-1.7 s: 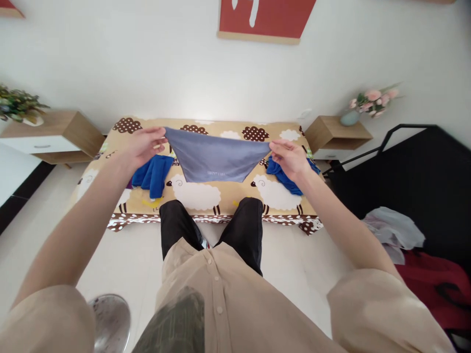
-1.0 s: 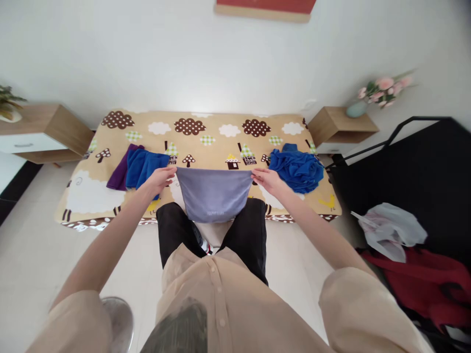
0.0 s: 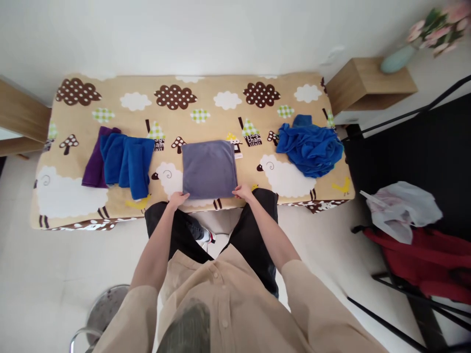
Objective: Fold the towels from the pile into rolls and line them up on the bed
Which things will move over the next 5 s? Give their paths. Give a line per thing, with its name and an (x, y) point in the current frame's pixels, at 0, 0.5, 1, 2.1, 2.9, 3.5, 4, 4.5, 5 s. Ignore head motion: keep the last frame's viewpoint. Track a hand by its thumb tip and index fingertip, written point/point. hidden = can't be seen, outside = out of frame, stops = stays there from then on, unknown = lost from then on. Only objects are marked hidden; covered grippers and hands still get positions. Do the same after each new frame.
gray-purple towel: (210, 170) (211, 172) (211, 173) (212, 175) (210, 164) (210, 164) (210, 164) (210, 164) (208, 180)
right hand: (232, 194)/(235, 191) (239, 201)/(240, 196) (231, 165)/(232, 164) (229, 143)/(233, 146) (223, 149)/(225, 142) (223, 161)/(225, 154) (223, 175)/(224, 167) (237, 186)/(239, 185) (237, 196)/(236, 197)

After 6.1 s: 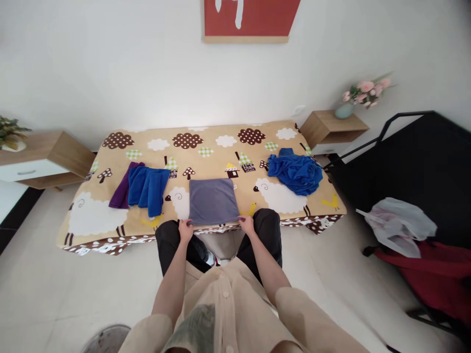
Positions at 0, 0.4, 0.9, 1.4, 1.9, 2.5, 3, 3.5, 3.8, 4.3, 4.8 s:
right hand: (240, 220)/(237, 218) (235, 212)/(234, 210) (236, 210)/(238, 212) (239, 214)/(238, 213) (237, 213)/(237, 213) (238, 214)/(240, 213) (239, 213)/(242, 215) (240, 216)/(239, 215) (237, 217)/(236, 216) (241, 221)/(236, 214) (240, 216)/(237, 214)

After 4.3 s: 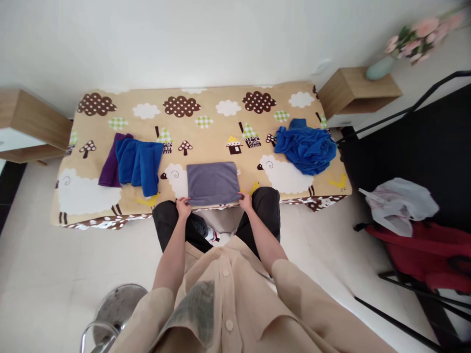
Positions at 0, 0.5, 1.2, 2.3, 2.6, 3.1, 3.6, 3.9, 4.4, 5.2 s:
right hand: (241, 201)/(237, 194) (240, 196)/(238, 194) (240, 195)/(238, 198) (240, 196)/(240, 194) (239, 196)/(237, 193) (237, 200)/(236, 190) (238, 198)/(237, 189) (237, 193)/(237, 190) stops

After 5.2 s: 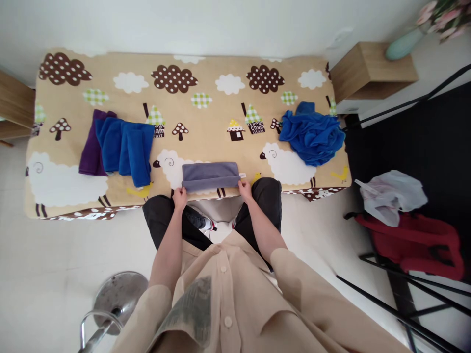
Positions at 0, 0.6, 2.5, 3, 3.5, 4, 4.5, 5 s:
gray-purple towel: (210, 176) (210, 177) (210, 174) (210, 179) (210, 180) (209, 179) (206, 181) (194, 174)
left hand: (184, 188)/(185, 190) (183, 188)/(185, 184) (183, 183)/(184, 182) (181, 177)/(182, 185) (182, 176)/(182, 184) (180, 179)/(180, 182) (190, 180)/(190, 182) (175, 169)/(174, 167)
right hand: (239, 180)/(240, 184) (239, 182)/(237, 180) (236, 177)/(236, 175) (236, 175)/(236, 182) (236, 176)/(237, 184) (237, 177)/(240, 176) (226, 183)/(222, 171) (214, 183)/(212, 175)

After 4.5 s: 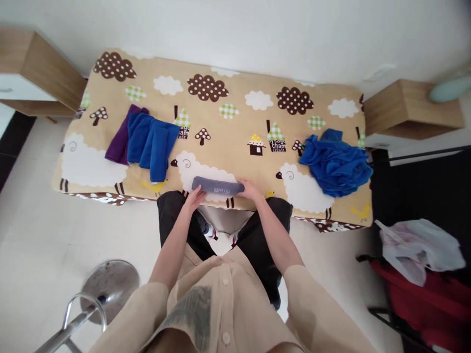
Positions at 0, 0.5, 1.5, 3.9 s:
gray-purple towel: (218, 187) (209, 178) (177, 166) (170, 148)
left hand: (203, 184)/(203, 186) (193, 171)/(192, 168) (174, 166)/(172, 151) unknown
right hand: (238, 194)/(236, 181) (226, 191)/(225, 183) unknown

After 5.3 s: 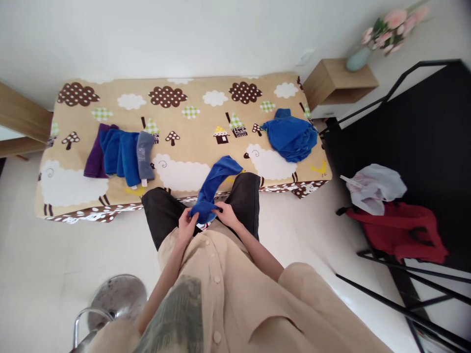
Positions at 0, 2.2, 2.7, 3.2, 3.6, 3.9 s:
blue towel: (212, 186) hidden (115, 224) (149, 212) (163, 212) (170, 212)
right hand: (212, 210)/(210, 210) (190, 211)/(190, 197) (185, 204)/(178, 205) (182, 200)/(183, 199) (188, 210)/(182, 211) (216, 213)/(209, 213)

